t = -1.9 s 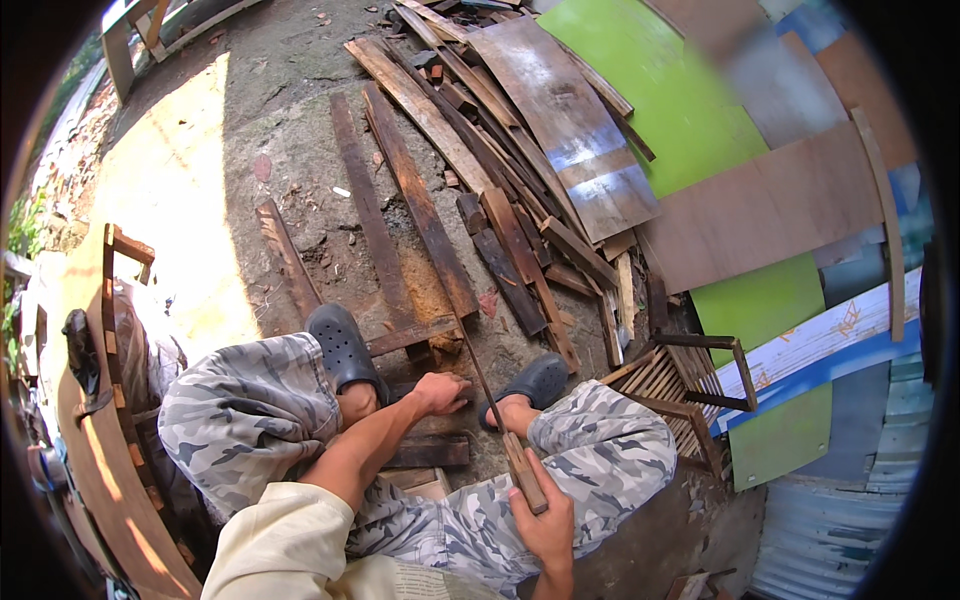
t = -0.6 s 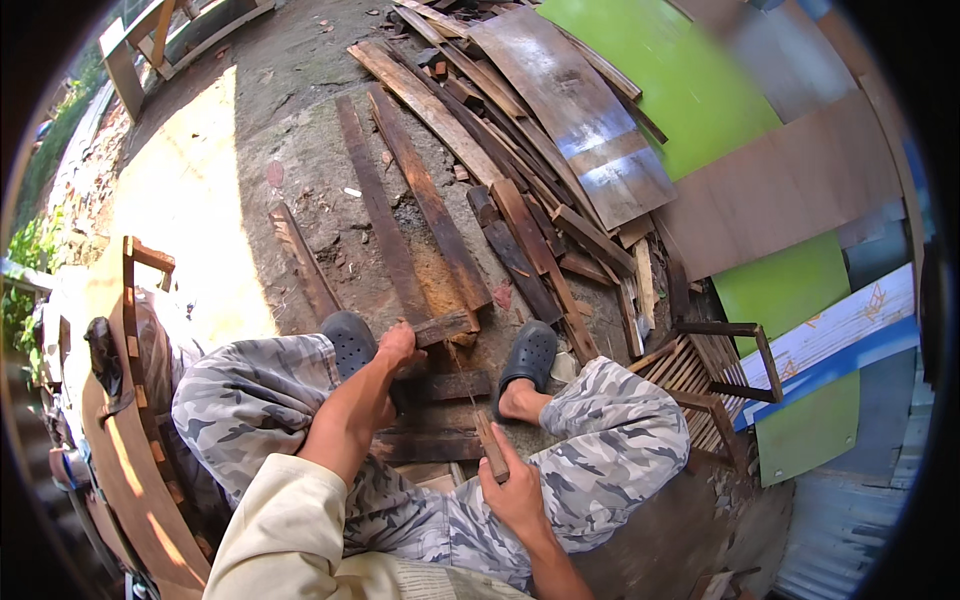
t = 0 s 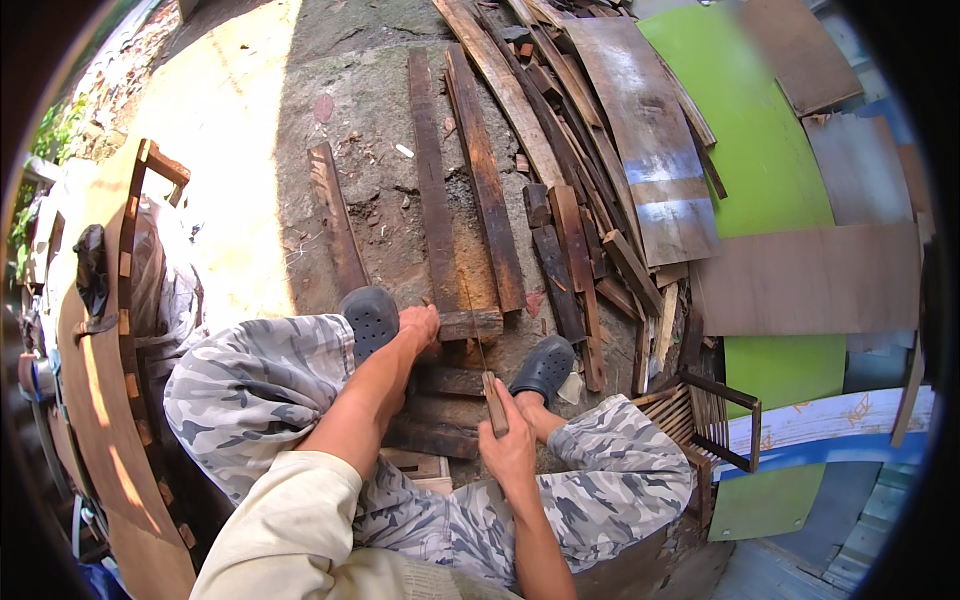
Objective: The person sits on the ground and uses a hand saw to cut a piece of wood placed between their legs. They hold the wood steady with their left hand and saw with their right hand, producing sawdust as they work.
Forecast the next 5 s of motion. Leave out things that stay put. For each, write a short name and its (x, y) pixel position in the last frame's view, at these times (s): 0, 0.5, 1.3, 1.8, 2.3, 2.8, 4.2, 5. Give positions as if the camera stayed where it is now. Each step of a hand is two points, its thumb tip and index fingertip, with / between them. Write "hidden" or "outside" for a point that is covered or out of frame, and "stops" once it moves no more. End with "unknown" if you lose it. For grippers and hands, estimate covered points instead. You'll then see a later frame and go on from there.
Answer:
hand saw with wooden handle: (486, 369) (500, 376) (484, 341) (486, 348) (484, 353) (484, 361) (495, 367) (490, 376)
right hand: (487, 419)/(502, 376) (511, 431)/(520, 388) (484, 385)/(497, 349) (482, 385)/(496, 351) (484, 395)/(498, 361) (487, 412)/(499, 372) (496, 425)/(508, 386) (484, 433)/(504, 401)

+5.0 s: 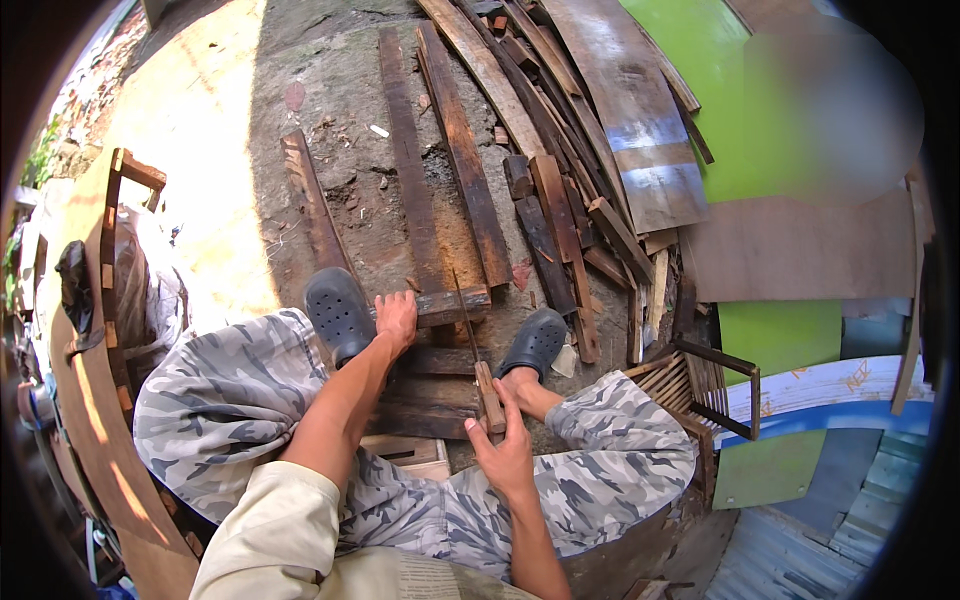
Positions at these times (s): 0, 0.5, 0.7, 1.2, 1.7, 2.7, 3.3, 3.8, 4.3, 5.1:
hand saw with wooden handle: (478, 357) (473, 349) (481, 359) (473, 336) (469, 337) (470, 349) (473, 320) (473, 340) (471, 354) (470, 364)
right hand: (475, 418)/(495, 383) (478, 405)/(489, 367) (488, 416)/(498, 374) (475, 387)/(487, 348) (469, 385)/(479, 348) (467, 407)/(479, 367) (475, 369)/(483, 335) (476, 389)/(486, 348) (469, 408)/(482, 364) (468, 419)/(479, 375)

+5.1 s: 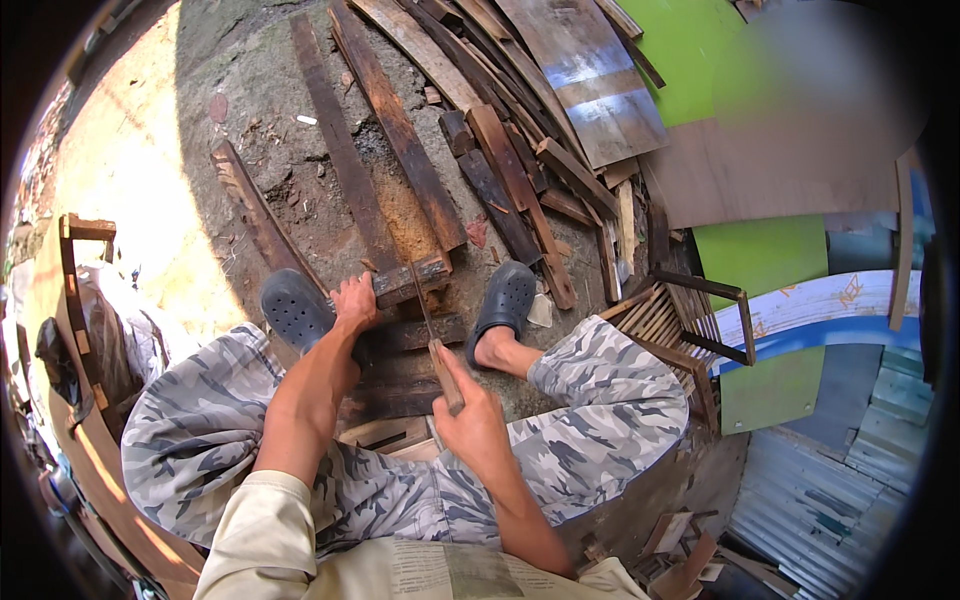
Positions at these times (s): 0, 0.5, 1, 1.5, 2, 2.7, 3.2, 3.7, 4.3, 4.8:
hand saw with wooden handle: (432, 337) (437, 336) (431, 304) (427, 286) (431, 307) (431, 289) (428, 291) (437, 322) (443, 334) (438, 311)
right hand: (441, 395)/(444, 347) (447, 396)/(451, 343) (443, 351)/(447, 304) (438, 341)/(443, 295) (439, 362)/(443, 316) (438, 338)/(444, 296) (438, 342)/(443, 294) (450, 375)/(457, 326) (452, 397)/(462, 341) (448, 361)/(453, 315)

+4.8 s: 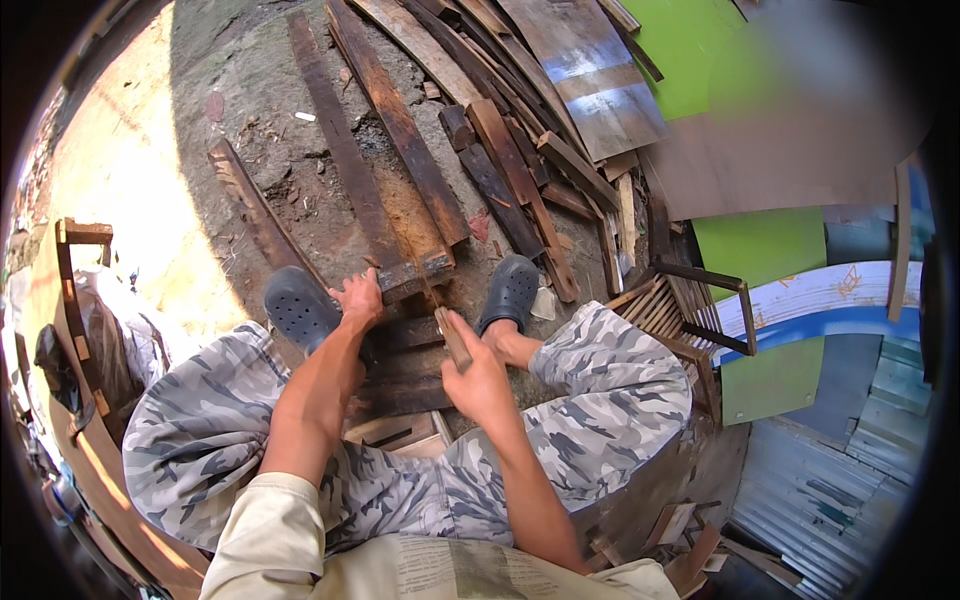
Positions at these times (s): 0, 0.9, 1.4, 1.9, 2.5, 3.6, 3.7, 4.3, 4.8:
hand saw with wooden handle: (438, 307) (436, 288) (435, 290) (435, 305) (455, 361) (429, 285) (436, 327) (443, 324) (436, 300)
right hand: (449, 358)/(452, 311) (448, 336)/(454, 296) (445, 340)/(453, 292) (444, 355)/(452, 308) (468, 430)/(470, 376) (443, 341)/(447, 301) (449, 385)/(452, 338) (459, 385)/(463, 337) (450, 364)/(456, 322)

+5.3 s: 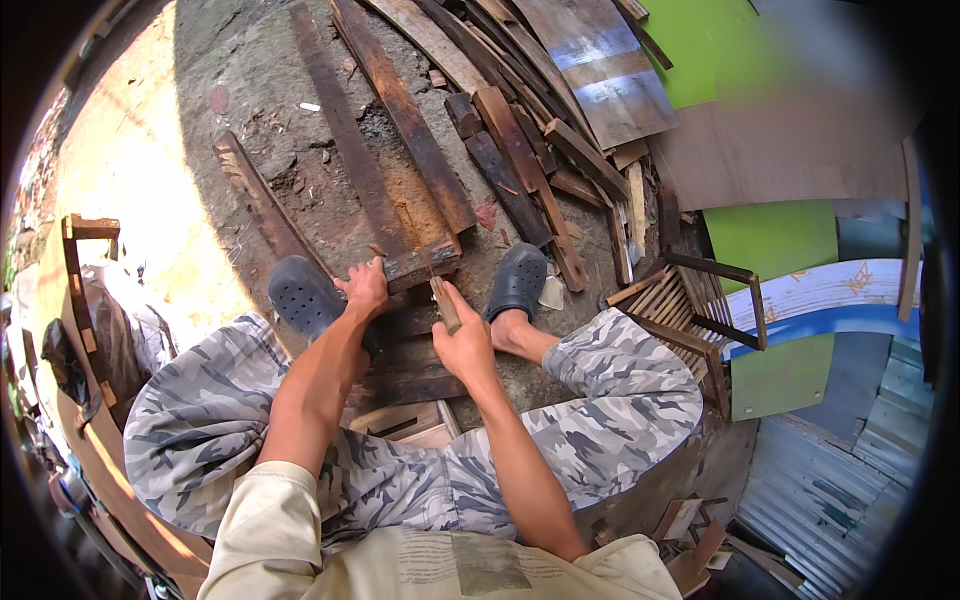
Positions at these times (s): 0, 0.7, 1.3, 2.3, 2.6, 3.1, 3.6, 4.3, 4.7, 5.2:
hand saw with wooden handle: (434, 277) (462, 346) (439, 304) (466, 361) (445, 308) (466, 329) (468, 338) (455, 338) (446, 315) (444, 285)
right hand: (445, 341)/(453, 296) (477, 407)/(480, 359) (459, 360)/(460, 314) (482, 417)/(485, 365) (461, 365)/(466, 321) (480, 386)/(495, 339) (479, 397)/(493, 355) (453, 407)/(476, 353) (455, 382)/(462, 331) (455, 350)/(462, 302)

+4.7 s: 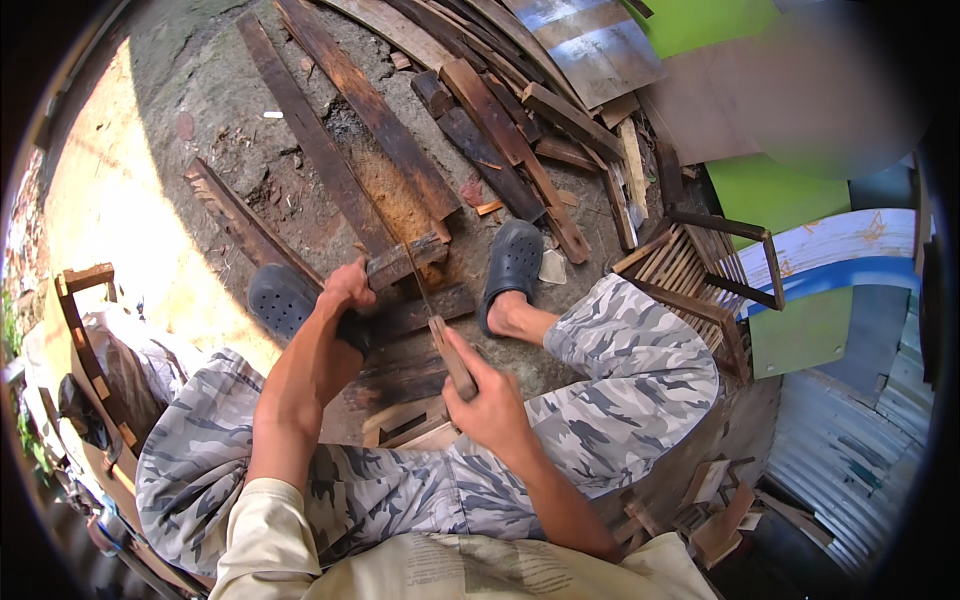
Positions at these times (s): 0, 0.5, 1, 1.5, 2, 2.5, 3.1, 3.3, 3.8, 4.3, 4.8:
hand saw with wooden handle: (432, 315) (430, 281) (421, 272) (441, 320) (460, 359) (447, 325) (430, 302) (434, 294) (421, 289) (433, 303) (415, 269)
short dark wood block: (398, 262) (406, 262) (411, 263) (409, 266) (411, 268) (410, 269) (386, 244) (393, 245) (402, 250) stops
left hand: (366, 294)/(360, 269) (371, 297)/(368, 271) (377, 295)/(373, 269) (376, 299)/(373, 275) (380, 300)/(374, 274) (380, 299)/(374, 272) (367, 280)/(352, 252) (372, 281)/(360, 252) (392, 290)/(363, 259) stops
right hand: (449, 384)/(451, 329) (449, 348)/(451, 296) (446, 340)/(449, 293) (460, 378)/(460, 329) (479, 414)/(479, 362) (466, 390)/(468, 335) (449, 366)/(450, 309) (457, 360)/(455, 308) (442, 341)/(444, 296) (463, 361)/(452, 303) (448, 333)/(442, 282)

